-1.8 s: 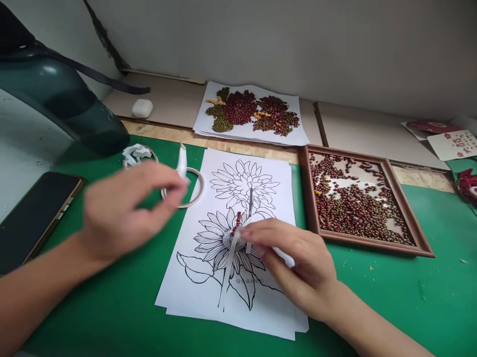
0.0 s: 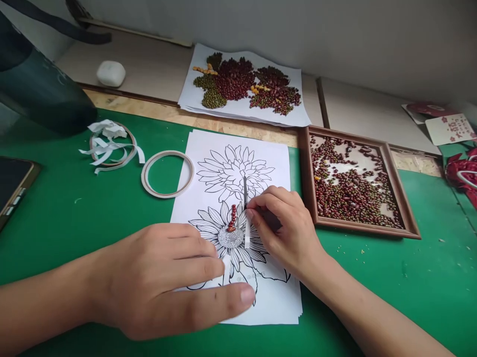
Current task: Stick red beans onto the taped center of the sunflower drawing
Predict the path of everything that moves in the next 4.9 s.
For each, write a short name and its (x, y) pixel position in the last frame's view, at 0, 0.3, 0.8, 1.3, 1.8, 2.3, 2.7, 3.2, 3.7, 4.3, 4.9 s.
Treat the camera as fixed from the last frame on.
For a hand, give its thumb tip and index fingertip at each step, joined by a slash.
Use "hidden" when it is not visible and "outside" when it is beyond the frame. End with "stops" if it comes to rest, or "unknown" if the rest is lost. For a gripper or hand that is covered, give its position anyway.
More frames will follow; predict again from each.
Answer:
left hand: (210, 295)/(243, 298) (213, 276)/(234, 212) (210, 278)/(227, 207) (211, 278)/(227, 208) (214, 277)/(227, 207) (213, 276)/(226, 207) (212, 276)/(227, 209) (209, 277)/(227, 209) (213, 274)/(228, 209) stops
right hand: (253, 208)/(250, 212) (254, 207)/(250, 212) (253, 206)/(250, 213) (253, 208)/(249, 211) (253, 209)/(250, 216) (254, 208)/(247, 211) (258, 205)/(251, 206) (258, 208)/(249, 212) (254, 210)/(249, 210) (265, 207)/(253, 213) (256, 210)/(248, 215)

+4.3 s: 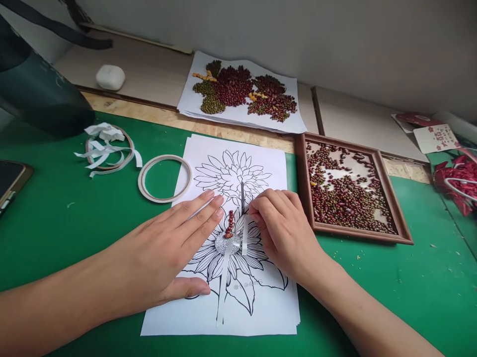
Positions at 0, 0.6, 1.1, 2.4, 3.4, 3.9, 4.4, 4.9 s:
white tape backing strip: (244, 237) (244, 237) (244, 237) (244, 237) (283, 283) (231, 257) hidden hidden
left hand: (211, 280)/(227, 214) (210, 282)/(227, 215) (208, 280)/(227, 213) (206, 279)/(223, 215) (208, 281)/(225, 214) (209, 284)/(227, 275) (189, 278)/(217, 276) (205, 256)/(229, 241)
right hand: (263, 212)/(251, 218) (254, 216)/(246, 220) (252, 219)/(248, 225) (255, 217)/(249, 217) (287, 251)/(299, 265) (256, 279)/(238, 292) (234, 299)/(204, 291) (254, 231)/(241, 222)

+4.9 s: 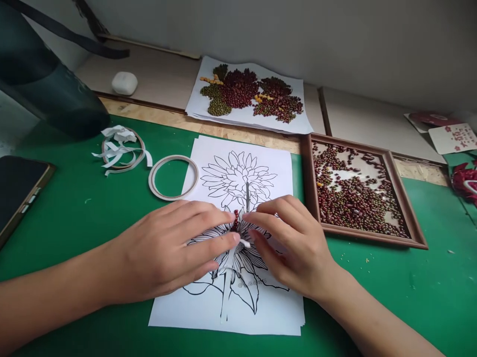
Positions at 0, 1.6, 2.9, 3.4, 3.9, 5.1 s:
white tape backing strip: (227, 281) (226, 285) hidden (223, 356) hidden hidden
left hand: (211, 252)/(235, 238) (214, 290)/(216, 283) unknown
right hand: (259, 230)/(247, 220) (246, 245)/(237, 242) (256, 227)/(240, 228) (255, 228)/(241, 227) (255, 226)/(241, 226) (258, 215)/(246, 217)

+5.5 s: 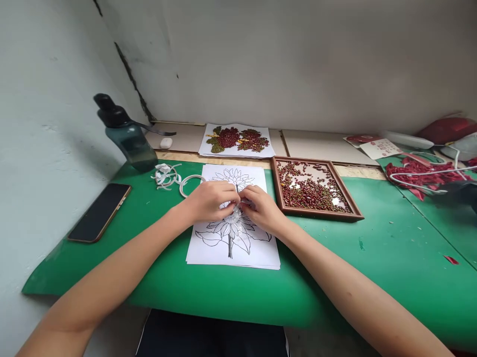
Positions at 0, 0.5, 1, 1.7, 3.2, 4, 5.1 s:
left hand: (232, 202)/(235, 205) (236, 218)/(237, 220) (235, 220)/(242, 219) (236, 222)/(238, 223) (236, 220)/(244, 218) (235, 214)/(241, 213) (239, 214)/(240, 217)

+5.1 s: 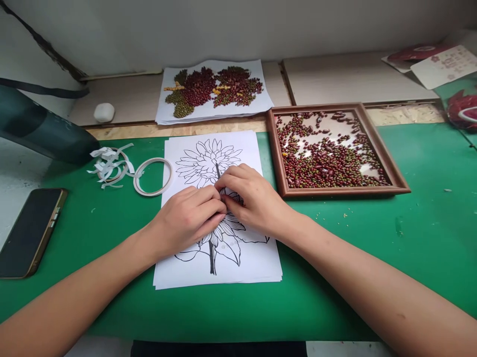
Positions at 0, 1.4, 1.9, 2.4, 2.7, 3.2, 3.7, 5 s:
red bean: hidden hidden hidden hidden (306, 134) (240, 168) (205, 204) (207, 214)
left hand: (220, 211)/(222, 214) (207, 199)/(214, 186) (211, 205)/(216, 192) (211, 205)/(217, 192) (208, 200)/(215, 190) (199, 193)/(211, 185) (196, 197)/(206, 198) (202, 210)/(204, 210)
right hand: (227, 193)/(218, 197) (240, 182)/(217, 185) (338, 116)/(328, 102) (319, 131)/(314, 129) (312, 132)/(307, 129) (253, 160)/(243, 166) (218, 204)/(207, 215) (213, 212)/(207, 218)

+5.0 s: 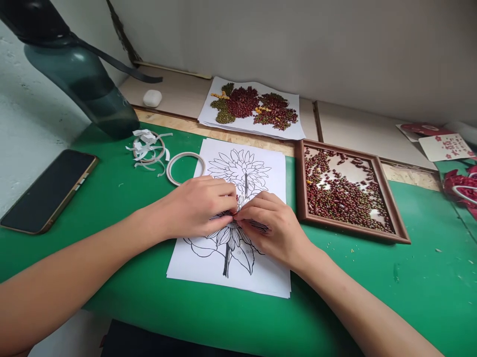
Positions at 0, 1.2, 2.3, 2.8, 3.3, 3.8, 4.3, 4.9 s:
red bean: hidden hidden hidden hidden (341, 186) (289, 180) (246, 206) (241, 216)
left hand: (230, 213)/(229, 213) (228, 209)/(228, 214) (235, 216)/(234, 220) (235, 217)/(237, 222) (235, 216)/(238, 218) (239, 217)/(235, 220) (236, 216)/(231, 215) (237, 215)/(231, 215)
right hand: (241, 217)/(235, 222) (241, 216)/(246, 220) (339, 174)/(344, 173) (342, 192)/(344, 193) (344, 187)/(344, 190) (300, 181)/(291, 184) (255, 204)/(251, 207) (247, 214)/(245, 218)

